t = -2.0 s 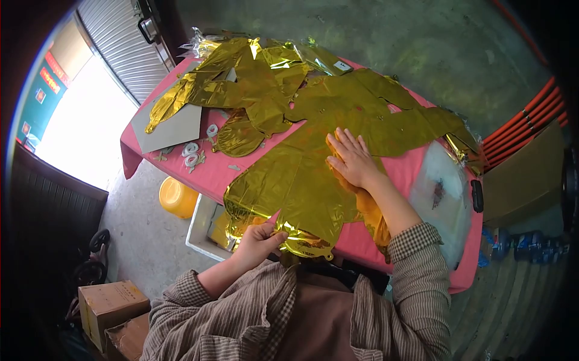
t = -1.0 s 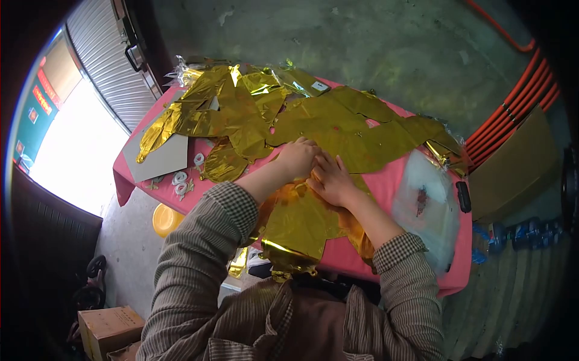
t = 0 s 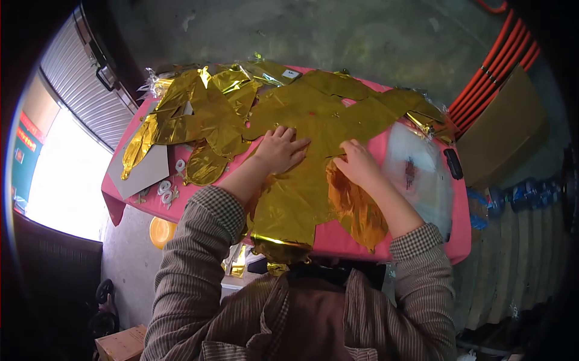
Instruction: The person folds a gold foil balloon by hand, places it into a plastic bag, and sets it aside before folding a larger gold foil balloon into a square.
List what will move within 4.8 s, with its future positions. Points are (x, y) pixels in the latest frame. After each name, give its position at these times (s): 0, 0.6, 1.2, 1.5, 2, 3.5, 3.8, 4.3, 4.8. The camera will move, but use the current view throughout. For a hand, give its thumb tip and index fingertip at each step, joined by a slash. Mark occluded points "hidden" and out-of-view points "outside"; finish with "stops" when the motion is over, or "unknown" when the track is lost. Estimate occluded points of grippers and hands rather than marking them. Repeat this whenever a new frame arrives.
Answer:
large gold foil balloon: (303, 188) (293, 191) (294, 193) (302, 193) (305, 192) (289, 194) (288, 189) (287, 185) (286, 180)
left hand: (303, 154)/(307, 138) (304, 155)/(307, 140) (315, 157)/(322, 149) (314, 158)/(319, 147) (315, 157)/(318, 147) (300, 153)/(304, 149) (297, 147)/(310, 135) (271, 103)/(274, 98) (316, 144)/(321, 128)
right hand: (333, 161)/(340, 153) (305, 191)/(310, 162) (303, 200)/(305, 167) (341, 180)/(346, 162) (351, 181)/(362, 180) (302, 199)/(311, 167) (302, 200)/(310, 168) unknown

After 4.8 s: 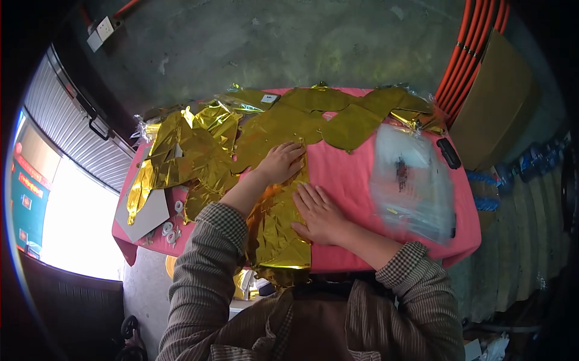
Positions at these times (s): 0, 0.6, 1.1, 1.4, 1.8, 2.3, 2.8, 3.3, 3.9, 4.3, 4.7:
large gold foil balloon: (279, 206) (279, 205) (264, 220) (262, 223) (260, 229) (262, 231) (263, 223) (264, 229) (277, 216) (278, 226) (283, 223)
left hand: (301, 165)/(304, 149) (294, 155)/(297, 142) (229, 241)/(225, 231) (207, 263)/(203, 264) (225, 266)/(223, 261) (234, 266)/(226, 263) (220, 231)/(216, 239) (235, 245)/(227, 245) (280, 253)/(276, 251) (259, 233)/(260, 211) (273, 227)/(272, 201)

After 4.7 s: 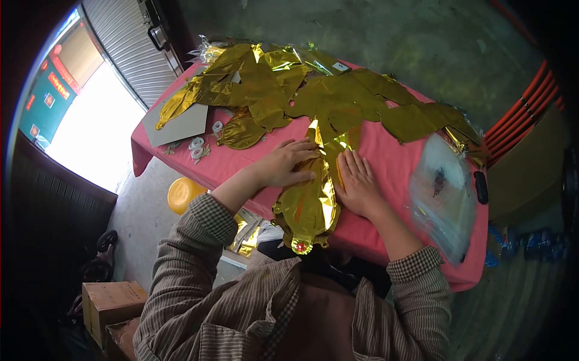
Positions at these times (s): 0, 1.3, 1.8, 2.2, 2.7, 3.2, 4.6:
large gold foil balloon: (321, 179) (318, 179) (315, 178) (314, 178) (317, 179) (318, 176) (331, 140)
left hand: (312, 178)/(319, 153) (314, 188)/(324, 150) (280, 222)/(290, 195) (274, 213)/(288, 186) (278, 188)/(298, 173) (296, 173)/(309, 166) (311, 156)/(306, 152)

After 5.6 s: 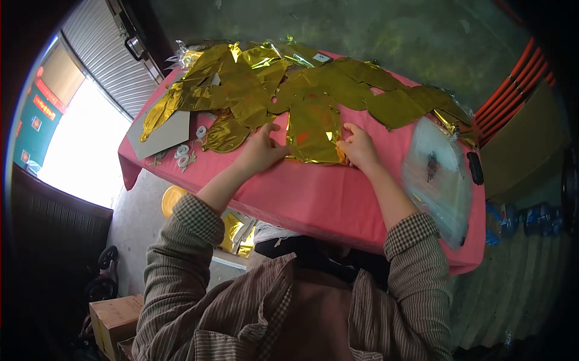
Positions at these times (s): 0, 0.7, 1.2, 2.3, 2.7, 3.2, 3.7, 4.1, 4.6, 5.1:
left hand: (285, 151)/(277, 132) (304, 163)/(312, 146) (308, 170)/(316, 149) (283, 142)/(286, 131) (302, 147)/(307, 131) (308, 158)/(315, 134) (308, 158)/(315, 134) unknown
right hand: (339, 142)/(345, 125) (339, 143)/(344, 123) (328, 147)/(331, 125) unknown

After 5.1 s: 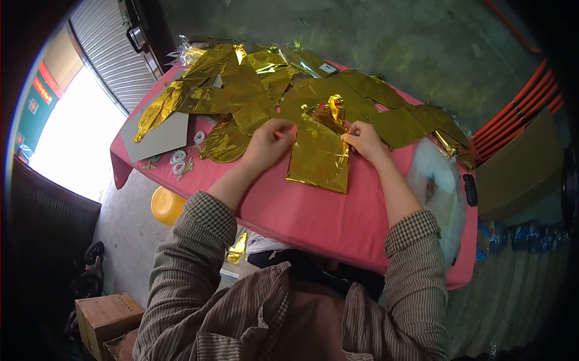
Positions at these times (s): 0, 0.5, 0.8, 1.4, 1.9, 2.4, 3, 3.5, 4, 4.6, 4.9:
large gold foil balloon: (320, 149) (330, 163) (330, 167) (327, 168) (326, 167) (326, 166) (327, 170) (329, 173) (327, 173) (327, 178) (325, 180)
left hand: (295, 140)/(295, 124) (305, 147)/(306, 152) (301, 149)/(302, 155) (300, 154)/(298, 155) (301, 149)/(303, 152) (303, 154)/(300, 145) (302, 158)/(299, 161) (297, 166)/(299, 169) (302, 167)/(298, 173) (305, 165)/(297, 172) (303, 167)/(293, 173)
right hand: (342, 137)/(348, 138) (356, 152)/(359, 151) (357, 153)/(360, 154) (353, 156)/(356, 154) (353, 155)/(356, 155) (354, 156)/(357, 153) (349, 166)/(349, 166) (352, 167)/(349, 168) (350, 169)/(348, 169) (348, 170)/(347, 171) (345, 173)/(344, 171)

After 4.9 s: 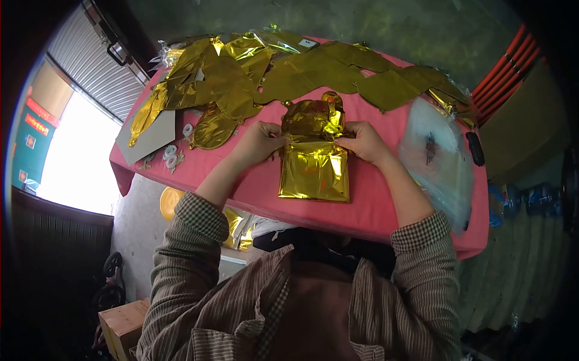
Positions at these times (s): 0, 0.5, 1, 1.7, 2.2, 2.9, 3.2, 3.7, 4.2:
large gold foil balloon: (314, 151) (314, 171) (313, 173) (315, 172) (302, 171) (307, 174) (315, 172) (320, 173) (325, 175)
left hand: (288, 140)/(279, 148) (284, 148)/(294, 139) (285, 164)/(292, 158) (287, 183)/(294, 164) (283, 183)/(293, 163) (306, 163)/(315, 133) (320, 180)/(322, 138) unknown
right hand: (334, 141)/(333, 139) (343, 152)/(345, 152) (344, 159)/(343, 155) (356, 145)/(348, 132) (312, 181)/(317, 146) (312, 182)/(319, 147) (315, 181)/(319, 145) (362, 164)/(361, 160) (360, 165)/(354, 162)

